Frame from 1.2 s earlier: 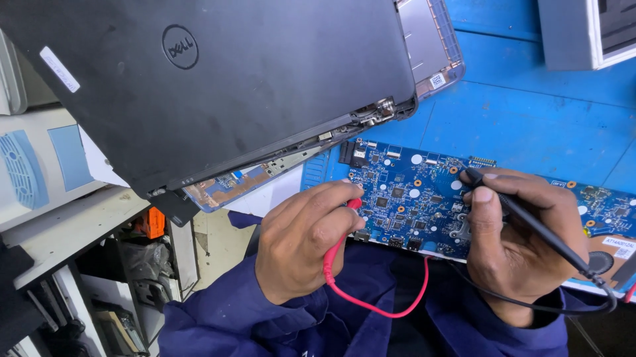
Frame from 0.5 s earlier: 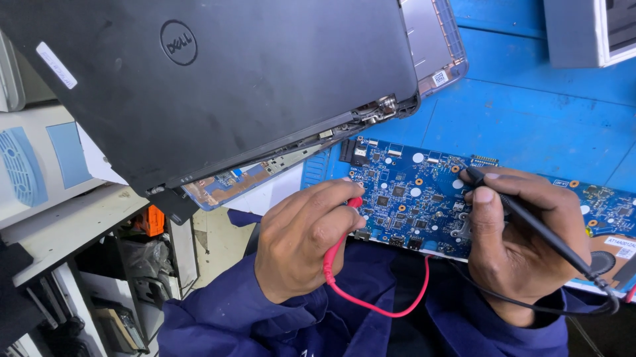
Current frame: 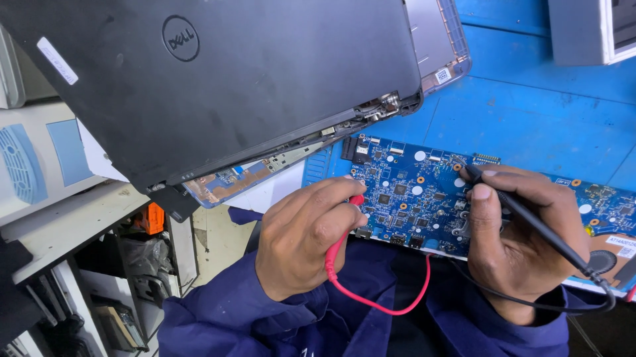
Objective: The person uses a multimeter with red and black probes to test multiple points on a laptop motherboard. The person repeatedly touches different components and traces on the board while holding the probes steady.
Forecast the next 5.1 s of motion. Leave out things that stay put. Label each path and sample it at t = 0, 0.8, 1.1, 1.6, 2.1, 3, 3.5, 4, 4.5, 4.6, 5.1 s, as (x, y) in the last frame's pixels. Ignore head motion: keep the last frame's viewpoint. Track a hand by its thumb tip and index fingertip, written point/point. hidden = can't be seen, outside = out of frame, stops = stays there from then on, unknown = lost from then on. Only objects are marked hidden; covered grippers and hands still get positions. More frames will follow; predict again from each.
black multimeter probe: (529, 216) (525, 220) (523, 218) (527, 218) (526, 220) (526, 211) (521, 210) (559, 288) outside outside outside
red multimeter probe: (344, 224) (345, 223) (345, 223) (345, 223) (345, 223) (345, 223) (345, 223) (346, 227) (352, 248) (357, 250) (360, 258)
left hand: (358, 201)/(352, 213) (357, 200)/(351, 214) (355, 199)/(351, 213) (356, 199)/(352, 213) (357, 199)/(351, 214) (356, 200)/(352, 213) (356, 201)/(353, 212) (356, 207)/(355, 215) (346, 234)/(359, 256) (347, 238)/(360, 259) (348, 242)/(369, 267)
right hand: (481, 185)/(496, 178) (475, 189)/(490, 179) (473, 190)/(488, 178) (480, 187)/(495, 180) (478, 192)/(491, 180) (479, 189)/(491, 172) (472, 188)/(485, 173) (513, 249)/(520, 235) outside outside outside

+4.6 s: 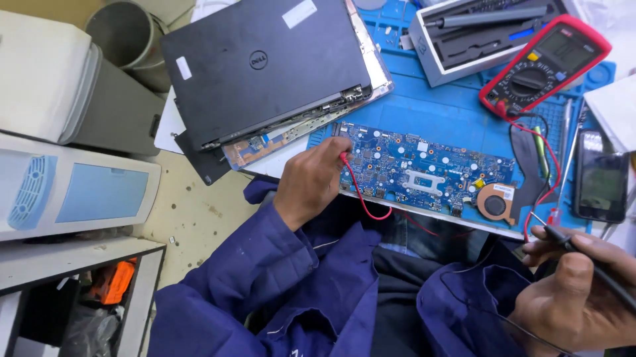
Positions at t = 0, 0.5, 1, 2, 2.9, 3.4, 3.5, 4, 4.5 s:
black multimeter probe: (592, 264) (594, 266) (531, 232) (435, 160) (426, 162) stops
left hand: (338, 156)/(346, 153) (338, 158)/(352, 155) (344, 154)/(352, 151) (347, 142)/(351, 142) (342, 148)/(350, 143) (340, 150)/(350, 143) (338, 151)/(350, 144) stops
right hand: (579, 256)/(584, 240) (588, 259)/(585, 243) (531, 233)/(528, 220) (402, 154)/(412, 155) (396, 159)/(399, 157) stops

